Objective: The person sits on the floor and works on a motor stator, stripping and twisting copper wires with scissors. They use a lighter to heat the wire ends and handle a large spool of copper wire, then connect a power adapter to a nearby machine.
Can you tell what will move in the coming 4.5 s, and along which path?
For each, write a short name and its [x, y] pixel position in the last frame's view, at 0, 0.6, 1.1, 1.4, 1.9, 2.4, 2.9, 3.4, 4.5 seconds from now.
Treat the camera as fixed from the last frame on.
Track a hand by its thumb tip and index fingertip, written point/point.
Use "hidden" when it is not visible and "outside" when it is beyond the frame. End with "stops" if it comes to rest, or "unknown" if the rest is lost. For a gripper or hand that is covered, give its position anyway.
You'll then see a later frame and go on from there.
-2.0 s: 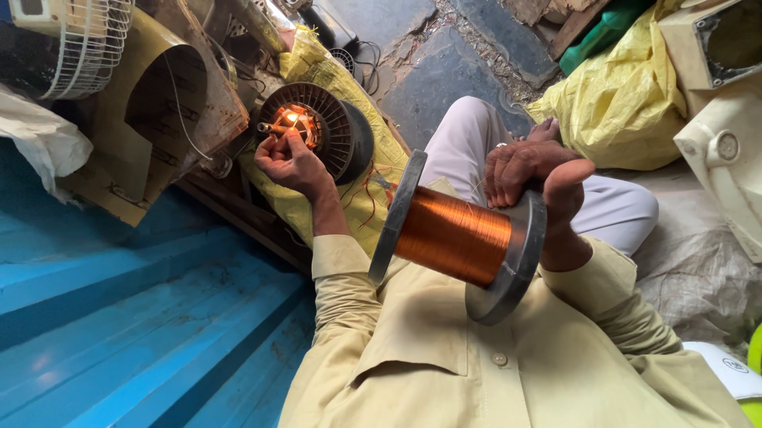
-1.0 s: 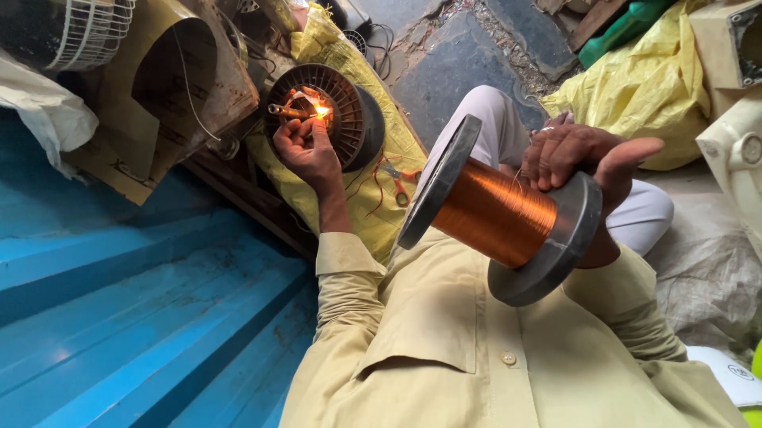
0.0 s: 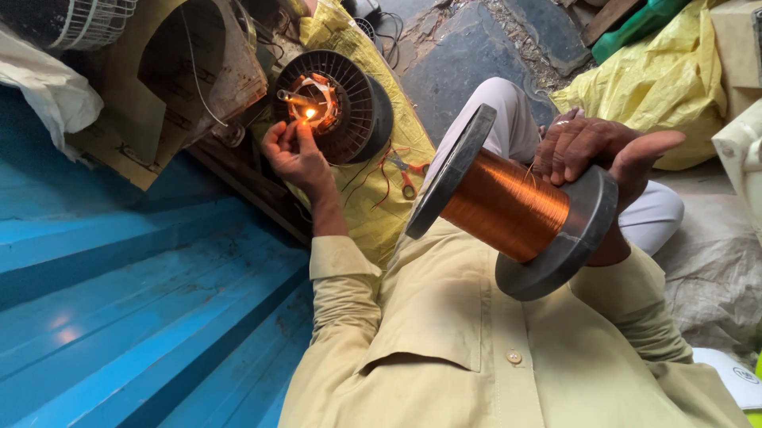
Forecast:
copper wire spool: [510, 206] [509, 200] [492, 201] [496, 201] [497, 197] [493, 185] [604, 8] outside hidden
matchstick: [305, 118] [321, 118] [320, 118] [302, 111] [321, 99] [307, 86] hidden hidden hidden
left hand: [303, 124]/[286, 123] [316, 124]/[299, 129] [318, 123]/[302, 126] [303, 110]/[280, 110] [315, 101]/[297, 94] [303, 88]/[288, 89] outside outside unknown
right hand: [677, 146]/[574, 177] [678, 133]/[575, 167] [651, 136]/[552, 174] [656, 137]/[555, 175] [664, 133]/[560, 171] [650, 122]/[556, 157] outside outside unknown

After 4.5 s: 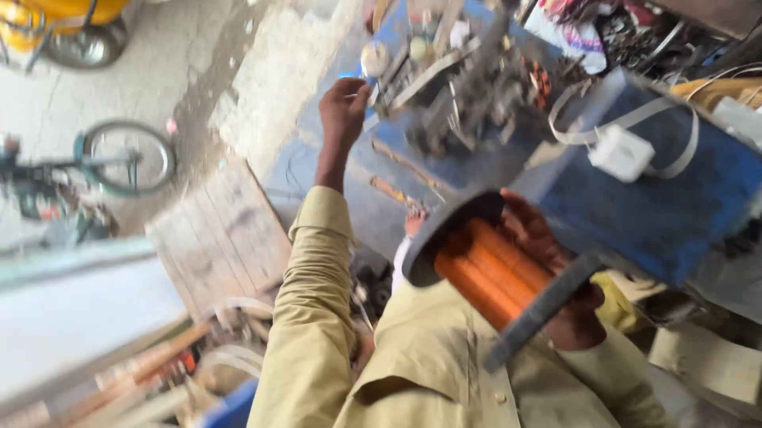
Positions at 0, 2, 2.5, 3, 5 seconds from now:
copper wire spool: [497, 277] outside hidden hidden outside
white power adapter with cable: [620, 153] hidden [571, 343] outside [434, 264]
long white insulation sleeve: hidden hidden hidden [496, 372] [347, 221]
right hand: [590, 295]/[502, 195] outside unknown

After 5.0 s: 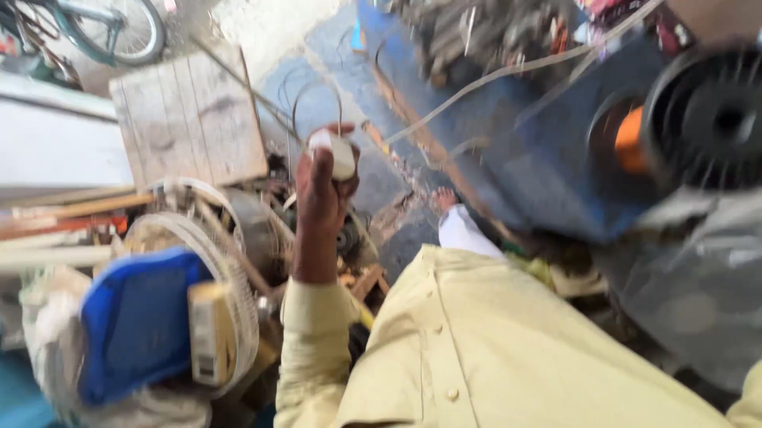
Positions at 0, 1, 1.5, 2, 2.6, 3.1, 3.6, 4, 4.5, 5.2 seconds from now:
white power adapter with cable: [333, 155] [351, 46] [367, 64] [395, 76] [398, 95] [502, 89] [501, 99] [450, 63] [325, 102] [376, 124]
long white insulation sleeve: [256, 93] outside [311, 15] [348, 31] [355, 56] [530, 32] [512, 36] [422, 6] [276, 102] [315, 204]
left hand: [318, 151]/[345, 132] [334, 24]/[360, 43] [359, 48]/[377, 54] [395, 62]/[406, 69] [401, 84]/[410, 88] [524, 86]/[502, 69] [522, 92]/[510, 86] [468, 59]/[471, 50] [323, 88]/[333, 71] [372, 122]/[358, 111]
right hand: [610, 8]/[604, 6] [585, 97]/[580, 96] [552, 93]/[567, 91] [561, 109]/[581, 95] [577, 98]/[581, 94] [566, 77]/[573, 71] [600, 69]/[611, 63] [635, 37]/[643, 43] [337, 112]/[329, 85] [369, 102]/[363, 118]

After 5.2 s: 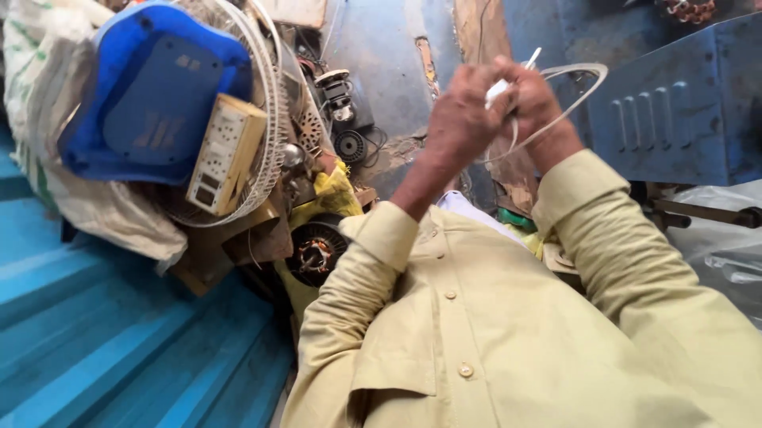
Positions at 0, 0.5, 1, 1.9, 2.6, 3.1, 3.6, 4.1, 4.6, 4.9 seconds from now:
long white insulation sleeve: [391, 145] [370, 186] [310, 236] [340, 253] [416, 346] [355, 388] [349, 394] [348, 380] stops
orange-handled scissors: hidden [380, 287] [380, 287] [380, 287] [380, 287] [380, 287] [378, 297] [376, 307] [374, 317] [393, 340]
left hand: [511, 94]/[499, 70] [358, 195]/[363, 195] [315, 259]/[321, 254] [335, 285]/[349, 285] [365, 372]/[368, 368] [338, 393]/[339, 390] [337, 395]/[336, 394] [338, 386]/[334, 384] [334, 386]/[329, 385] [333, 388]/[328, 387]
right hand: [498, 59]/[482, 74] outside outside [466, 191]/[474, 169] [424, 339]/[422, 335] [368, 392]/[363, 375] [374, 341]/[376, 340] [363, 351]/[365, 343] [342, 382]/[341, 378] [373, 390]/[369, 382]

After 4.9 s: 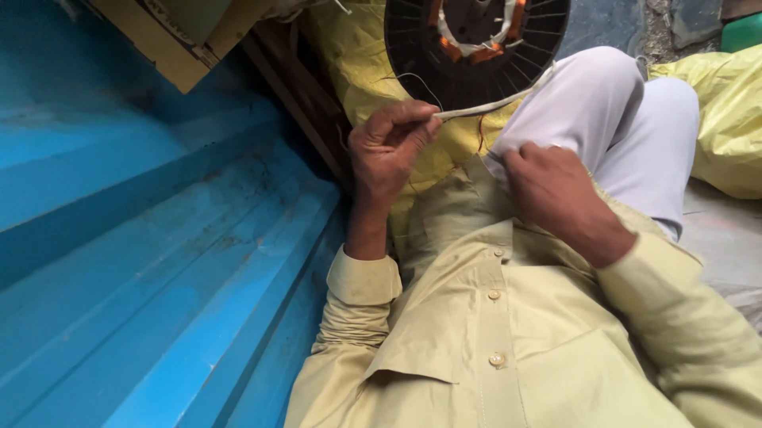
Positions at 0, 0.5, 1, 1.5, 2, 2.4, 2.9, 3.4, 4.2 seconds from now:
long white insulation sleeve: [488, 106] [472, 109] [485, 100] [485, 106] [489, 115] [497, 123] [508, 125] [497, 98] [496, 102]
orange-handled scissors: [495, 166] [529, 207] [477, 190] [465, 167] [466, 167] [469, 163] [465, 165] [476, 166] [465, 161]
left hand: [434, 123]/[427, 109] [442, 120]/[435, 102] [448, 122]/[441, 109] [452, 128]/[448, 111] [442, 127]/[446, 120] [436, 127]/[452, 127] [434, 135]/[449, 137] [405, 112]/[418, 118] [458, 122]/[456, 108]
right hand: [510, 181]/[504, 161] [528, 197]/[512, 177] [481, 226]/[452, 169] [466, 198]/[445, 156] [470, 202]/[448, 172] [485, 196]/[446, 164] [484, 207]/[447, 169] [488, 204]/[461, 164] [469, 192]/[451, 151]

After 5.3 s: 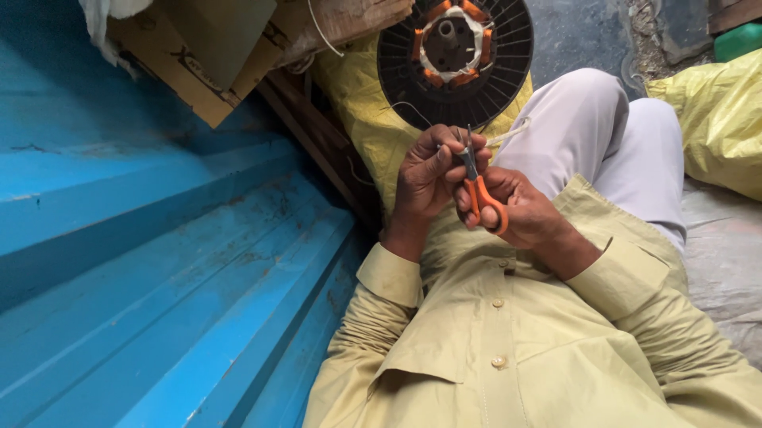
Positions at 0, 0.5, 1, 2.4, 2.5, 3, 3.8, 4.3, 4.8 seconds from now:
long white insulation sleeve: [506, 136] [502, 132] [479, 130] [493, 93] [495, 86] [480, 115] [544, 112] [552, 112] [495, 133]
orange-handled scissors: [475, 183] [471, 183] [499, 187] [515, 188] [483, 190] [470, 171] [480, 173] [482, 175] [507, 164]
short white sleeve piece: hidden hidden [422, 150] [451, 115] stops
left hand: [441, 147]/[454, 148] [438, 145]/[451, 146] [412, 139]/[425, 141] [442, 124]/[441, 113] [438, 123]/[439, 113] [450, 133]/[445, 121] [455, 138]/[460, 133] [455, 138]/[461, 134] [434, 139]/[440, 135]
right hand: [489, 213]/[455, 182] [481, 214]/[453, 184] [495, 208]/[482, 144] [502, 211]/[494, 157] [485, 221]/[470, 176] [471, 198]/[452, 154] [490, 203]/[469, 172] [485, 205]/[468, 171] [504, 194]/[499, 124]

